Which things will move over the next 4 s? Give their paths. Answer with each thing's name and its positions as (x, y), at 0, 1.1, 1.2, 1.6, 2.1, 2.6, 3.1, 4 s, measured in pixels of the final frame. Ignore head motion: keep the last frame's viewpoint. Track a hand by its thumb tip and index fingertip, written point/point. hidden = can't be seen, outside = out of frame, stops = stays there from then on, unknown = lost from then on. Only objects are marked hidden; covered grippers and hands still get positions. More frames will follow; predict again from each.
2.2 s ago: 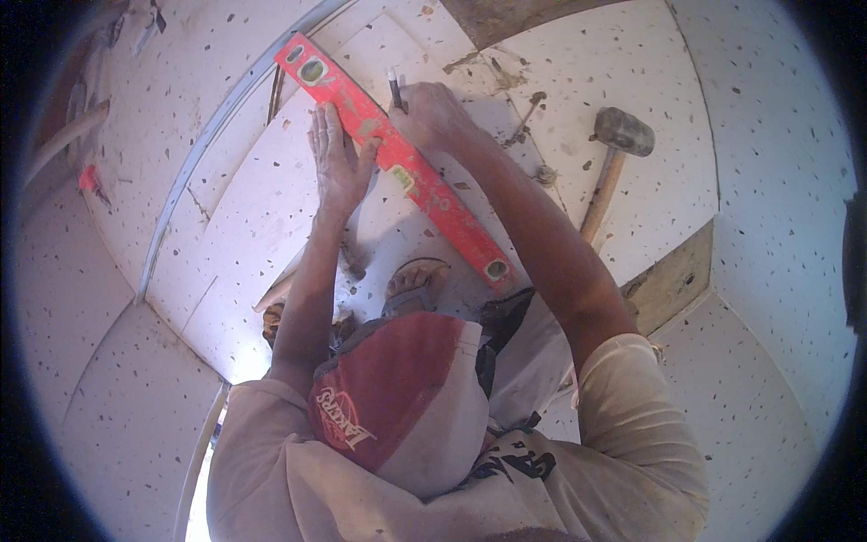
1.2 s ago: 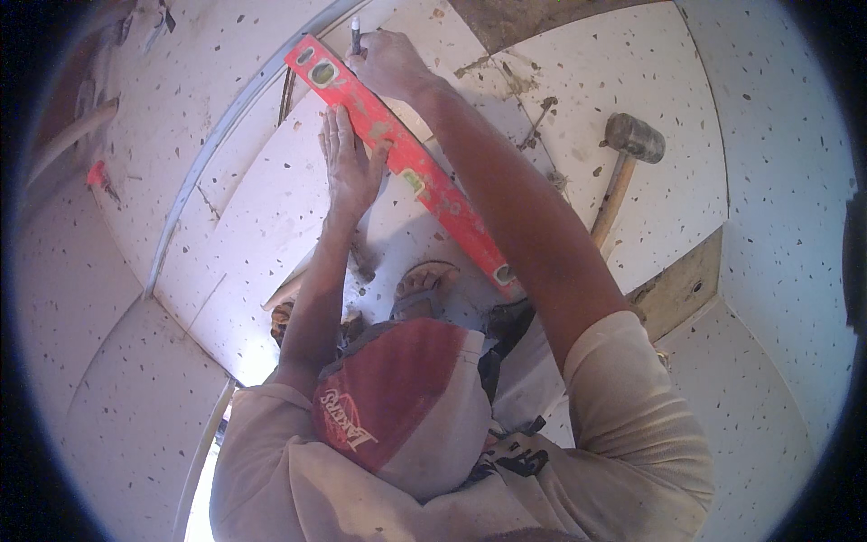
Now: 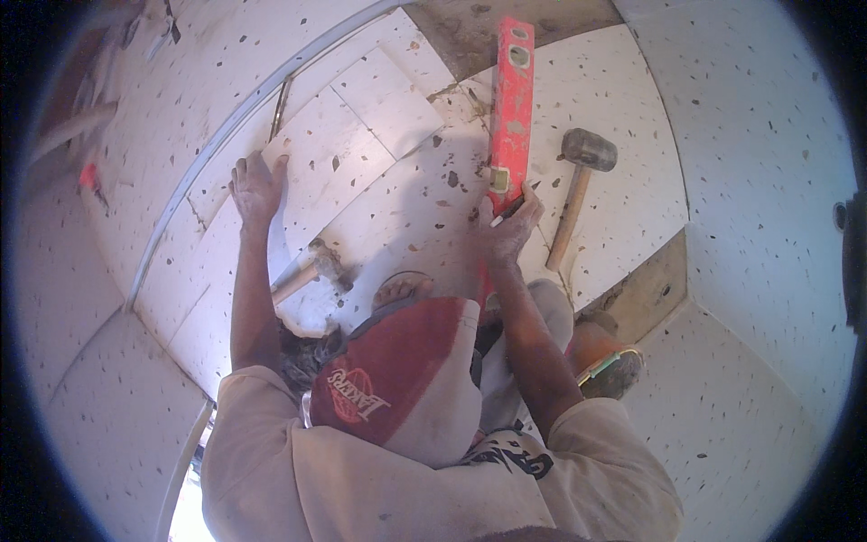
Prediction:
black marker pen: (508, 210) (560, 243) (560, 243) (560, 243) hidden hidden hidden hidden
long white speckled tile: (303, 196) (248, 200) (239, 209) (188, 447) hidden hidden hidden hidden
left hand: (285, 158)/(255, 149) (190, 150)/(185, 182) (176, 157)/(173, 190) (50, 316)/(100, 332) unknown
right hand: (487, 201)/(524, 183) (518, 289)/(553, 273) (524, 298)/(555, 283) (631, 475)/(625, 447) unknown

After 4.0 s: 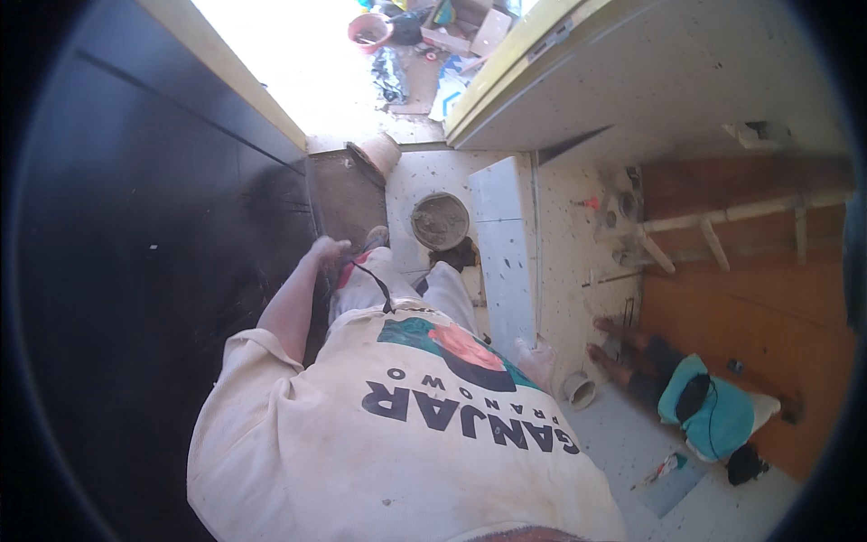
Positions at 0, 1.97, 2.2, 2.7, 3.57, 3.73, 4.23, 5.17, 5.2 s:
long white speckled tile: (509, 278) outside outside outside outside outside outside outside outside
left hand: (348, 246)/(338, 257) (274, 45)/(272, 60) (248, 53)/(254, 58) (208, 11)/(210, 14) outside outside outside outside outside
right hand: (521, 341)/(525, 332) outside outside outside outside outside outside outside outside

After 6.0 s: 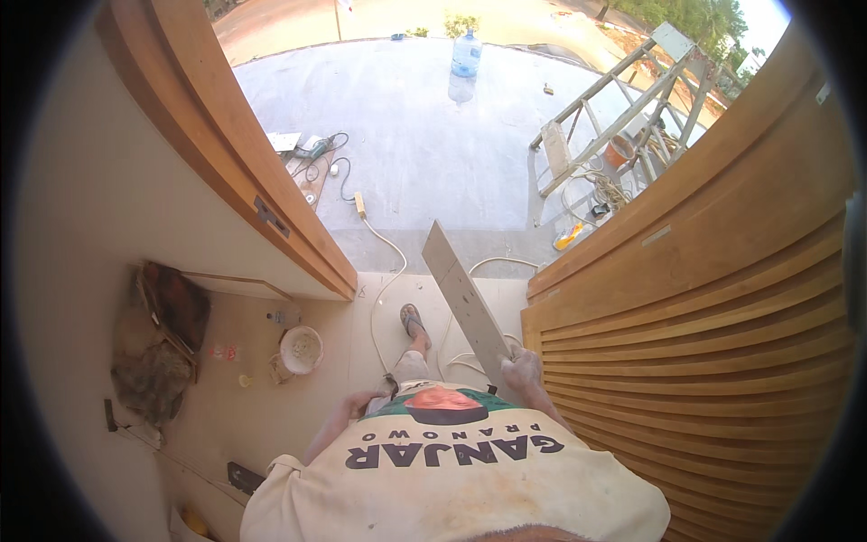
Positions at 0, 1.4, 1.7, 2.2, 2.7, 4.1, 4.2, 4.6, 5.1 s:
long white speckled tile: (471, 312) (332, 96) (274, 107) (224, 106) (227, 165) (254, 213) (255, 213) (254, 211) (252, 202)
dark corded angle grinder: hidden (263, 146) (263, 146) (263, 146) (263, 146) (284, 151) (285, 152) stops
left hand: (376, 399)/(380, 401) (338, 105)/(348, 124) (277, 124)/(292, 133) (218, 122)/(226, 133) (209, 162)/(217, 173) (239, 213)/(238, 227) (239, 212)/(238, 225) (240, 212)/(237, 222) (250, 197)/(246, 201)
right hand: (503, 358)/(506, 352) (361, 94)/(364, 96) (299, 90)/(299, 92) (244, 93)/(244, 95) (274, 136)/(279, 135) (293, 155)/(294, 153) (293, 156)/(293, 153) (287, 159)/(287, 158) (283, 159)/(284, 160)

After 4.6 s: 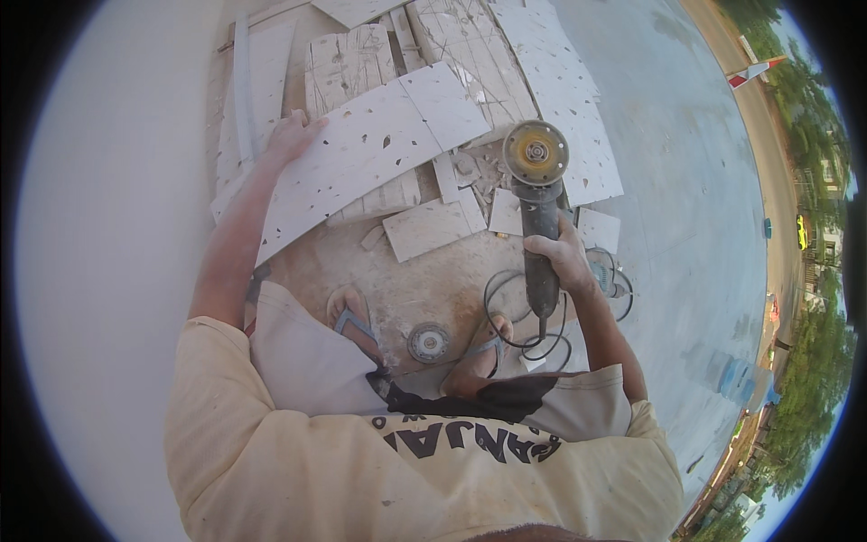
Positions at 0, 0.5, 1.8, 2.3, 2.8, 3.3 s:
dark corded angle grinder: (539, 217) (531, 208) (537, 197) (515, 207) (503, 220) (494, 220)
left hand: (323, 120)/(302, 126) (359, 139)/(347, 132) (295, 134)/(275, 146) (324, 109)/(294, 99) (396, 146)/(363, 96) (397, 190)/(381, 111)
right hand: (526, 239)/(531, 215) (520, 222)/(521, 215) (522, 206)/(531, 194) (502, 223)/(517, 201) (490, 233)/(508, 211) (483, 235)/(503, 212)

